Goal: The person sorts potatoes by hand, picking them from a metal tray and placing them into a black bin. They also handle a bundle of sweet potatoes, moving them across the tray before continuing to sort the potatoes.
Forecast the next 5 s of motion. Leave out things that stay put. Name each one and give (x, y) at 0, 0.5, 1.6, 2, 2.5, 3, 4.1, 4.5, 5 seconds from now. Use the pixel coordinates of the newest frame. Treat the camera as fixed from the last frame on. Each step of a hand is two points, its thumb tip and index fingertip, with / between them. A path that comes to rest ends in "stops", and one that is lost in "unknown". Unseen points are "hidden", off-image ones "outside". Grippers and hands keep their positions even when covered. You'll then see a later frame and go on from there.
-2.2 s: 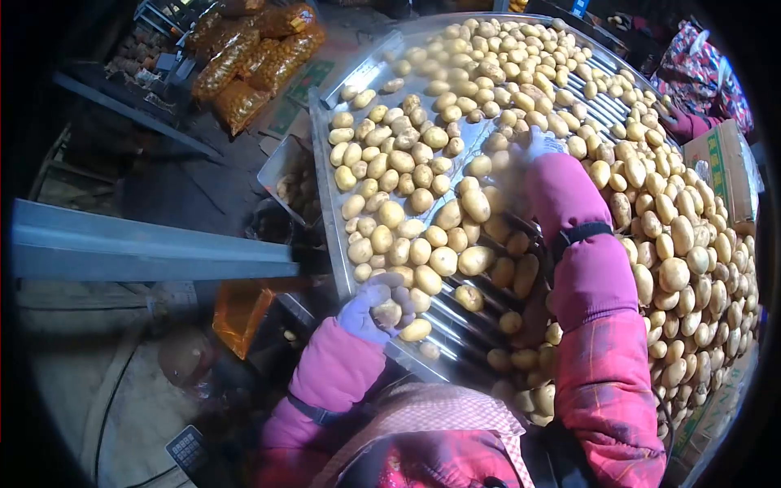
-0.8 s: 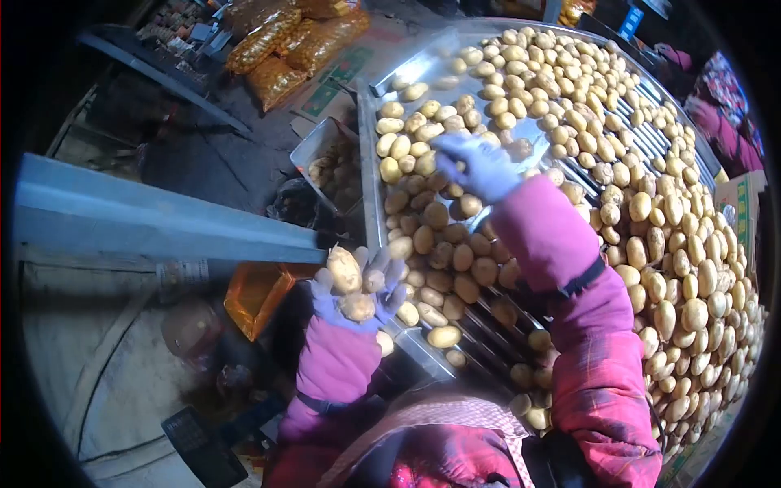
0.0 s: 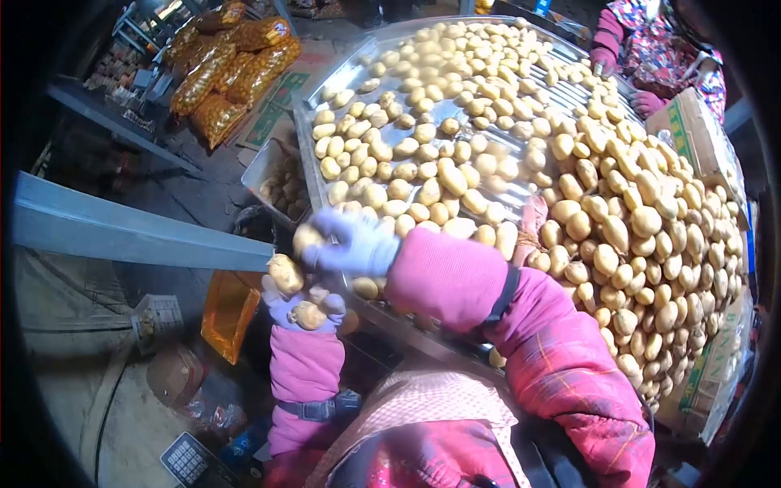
round dirty potato: (309, 315) (336, 339) (303, 426) (276, 411) hidden hidden hidden hidden hidden
long blemished potato: (284, 273) (319, 300) (274, 407) (248, 392) hidden hidden hidden hidden hidden
small brown potato: (317, 295) (354, 327) hidden hidden hidden hidden hidden hidden hidden
spotted yellow potato: (307, 240) (350, 301) (286, 397) (259, 380) hidden hidden hidden hidden hidden
left hand: (262, 280)/(290, 251) (290, 301)/(341, 284) (271, 409)/(272, 386) (236, 394)/(243, 376) (287, 244)/(308, 239) (372, 313)/(399, 300) (261, 376)/(278, 348) (272, 391)/(286, 368) (337, 340)/(359, 331)
right hand: (311, 249)/(317, 228) (479, 147)/(481, 135) (305, 424)/(277, 389) (359, 346)/(351, 328) (438, 238)/(438, 206) (423, 141)/(414, 125) (305, 155)/(302, 112) (396, 108)/(402, 85) (476, 178)/(483, 159)

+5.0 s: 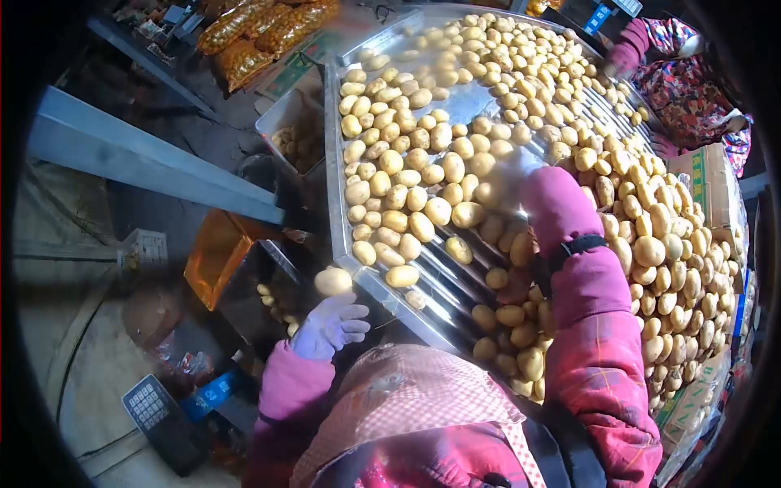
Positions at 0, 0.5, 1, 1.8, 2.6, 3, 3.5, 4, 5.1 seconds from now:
smooth oval potato: hidden hidden (391, 143) (351, 299) (312, 272) (259, 343) hidden hidden hidden
speckled oval potato: hidden hidden hidden hidden (297, 237) (245, 318) hidden hidden hidden
large round yellow potato: hidden hidden hidden hidden hidden hidden hidden (369, 225) (286, 357)
left hand: (325, 301)/(350, 296) (310, 313)/(336, 300) (283, 272)/(311, 250) (337, 262)/(360, 252) (267, 243)/(305, 216) (237, 322)/(253, 315) (292, 268)/(308, 252) (340, 203)/(366, 195) (262, 341)/(276, 329)
right hand: (494, 170)/(504, 153) (447, 134)/(439, 114) (382, 160)/(389, 143) (423, 173)/(426, 148) (366, 192)/(359, 160) (531, 172)/(535, 163) (507, 156)/(516, 136) (478, 123)/(478, 103) (420, 168)/(416, 155)

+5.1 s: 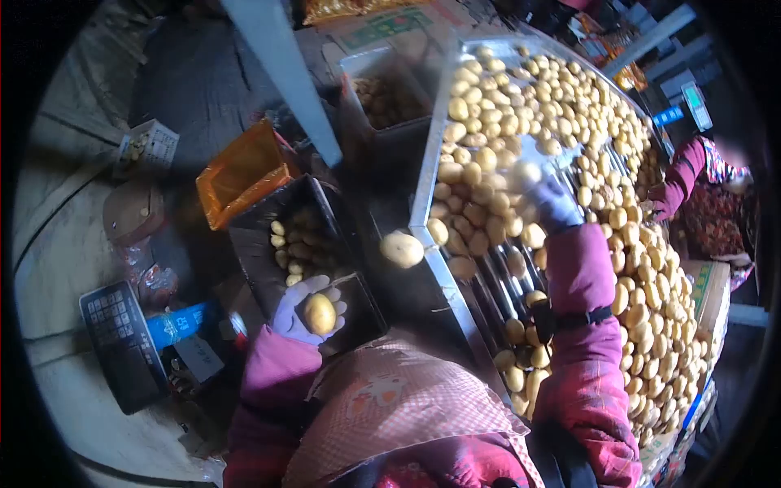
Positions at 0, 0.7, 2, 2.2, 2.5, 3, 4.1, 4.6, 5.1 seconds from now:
large round yellow potato: (320, 314) (262, 282) (303, 292) (317, 313) (325, 321) (331, 253) hidden hidden hidden
left hand: (297, 287)/(319, 279) (243, 295)/(248, 257) (298, 312)/(285, 257) (292, 324)/(302, 287) (304, 324)/(313, 306) (314, 242)/(316, 233) (541, 249)/(562, 220) (586, 190)/(591, 169) (581, 218)/(593, 210)
right hand: (526, 180)/(520, 167) (483, 179)/(485, 164) (453, 319)/(470, 293) (453, 320)/(470, 294) (456, 324)/(471, 298) (466, 345)/(475, 318) (556, 401)/(578, 394) (558, 396)/(578, 389) (562, 393)/(578, 387)

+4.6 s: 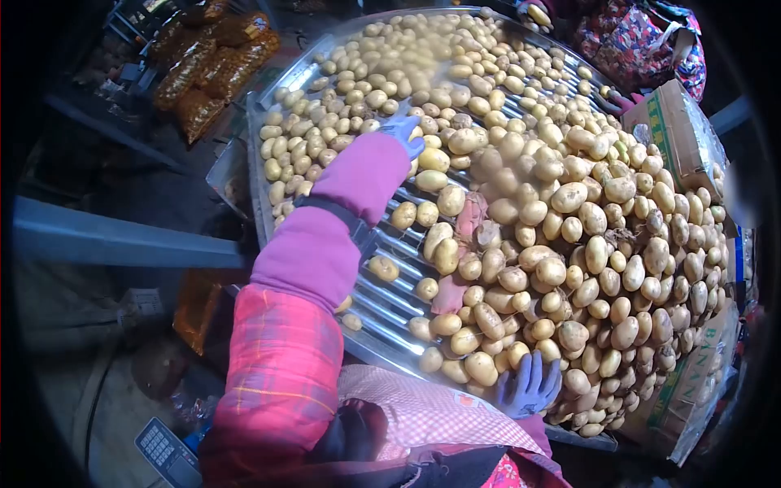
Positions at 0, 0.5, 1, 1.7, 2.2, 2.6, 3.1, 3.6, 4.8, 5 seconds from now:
pale yellow potato: (433, 160) (419, 159) (400, 158) (216, 353) (263, 359) (210, 264) hidden hidden hidden hidden
pale yellow potato: (431, 181) hidden hidden (232, 349) (279, 365) (227, 273) hidden hidden hidden hidden
left hand: (417, 145)/(413, 119) (423, 178)/(437, 159) (404, 154)/(416, 152) (202, 346)/(218, 335) (253, 348)/(269, 350) (193, 256)/(206, 263) (333, 193)/(337, 179) (439, 166)/(430, 127) (242, 159)/(237, 151) (303, 145)/(303, 130)

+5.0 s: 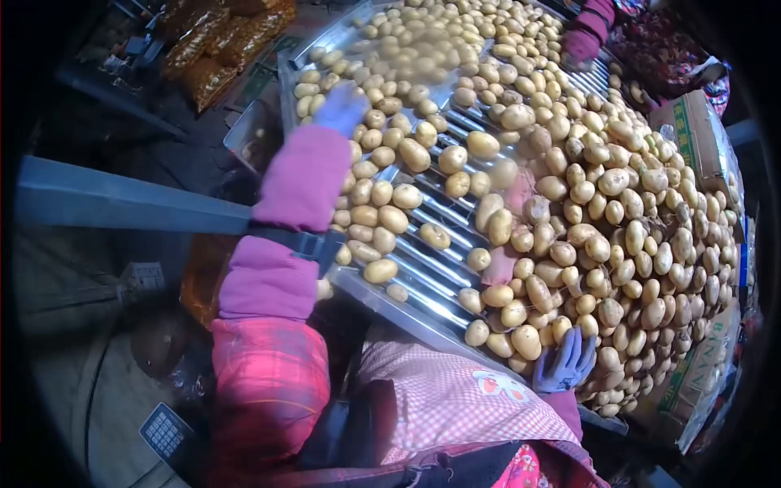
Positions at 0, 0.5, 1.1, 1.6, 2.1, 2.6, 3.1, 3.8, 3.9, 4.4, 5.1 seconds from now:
oval tan potato: hidden hidden hidden hidden hidden hidden (444, 118) (283, 311) hidden hidden hidden
oval tan potato: hidden hidden hidden hidden (507, 126) (498, 122) (485, 116) hidden hidden hidden hidden
long yellow potato: hidden hidden hidden hidden hidden hidden hidden (454, 156) (454, 156) (454, 156) (420, 187)
left hand: (360, 99)/(356, 85) (493, 152)/(489, 136) (526, 147)/(529, 119) (521, 129)/(515, 108) (494, 109)/(493, 97) (529, 116)/(511, 111) (414, 91)/(454, 78) (251, 302)/(255, 299) (247, 288)/(243, 272) (455, 176)/(423, 141) (350, 167)/(393, 153)
right hand: (549, 351)/(573, 330) (554, 348)/(574, 331) (564, 344)/(576, 334) (559, 347)/(573, 334) (559, 344)/(570, 333) (560, 343)/(572, 332) (563, 345)/(573, 333) (548, 351)/(570, 331) stops

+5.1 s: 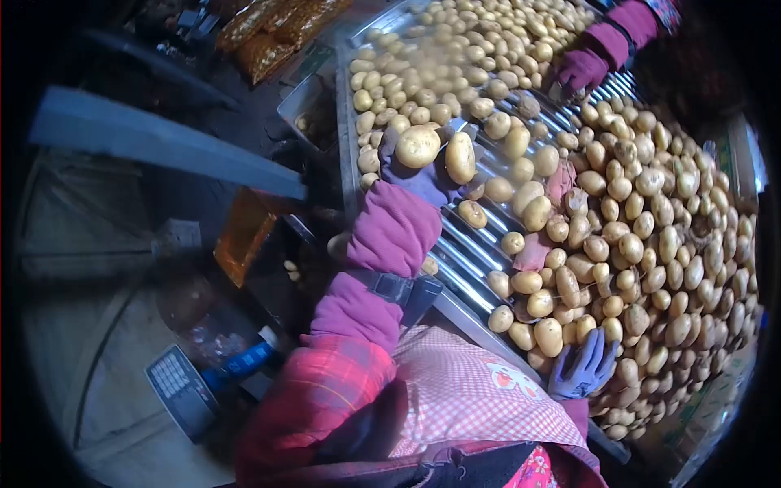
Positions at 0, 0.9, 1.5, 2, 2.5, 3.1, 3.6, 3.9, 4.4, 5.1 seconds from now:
plump yellow potato: (417, 146) (303, 314) (273, 283) (332, 249) (435, 195) (412, 183) (315, 256) (290, 301) hidden hidden
pale oval potato: hidden hidden hidden hidden (489, 126) (421, 216) (311, 298) (299, 323) hidden hidden
left hand: (394, 127)/(436, 120) (295, 303)/(303, 302) (255, 272)/(266, 270) (241, 227)/(248, 235) (417, 180)/(439, 173) (391, 171)/(431, 171) (293, 259)/(329, 246) (284, 304)/(297, 298) (287, 297)/(286, 290) (454, 205)/(462, 165)
right hand: (569, 351)/(595, 332) (517, 338)/(516, 315) (493, 287)/(480, 258) (497, 150)/(512, 122) (491, 138)/(486, 116) (504, 145)/(505, 134) (461, 297)/(459, 279) (456, 301)/(453, 285) (448, 324)/(454, 296) (565, 346)/(582, 324)

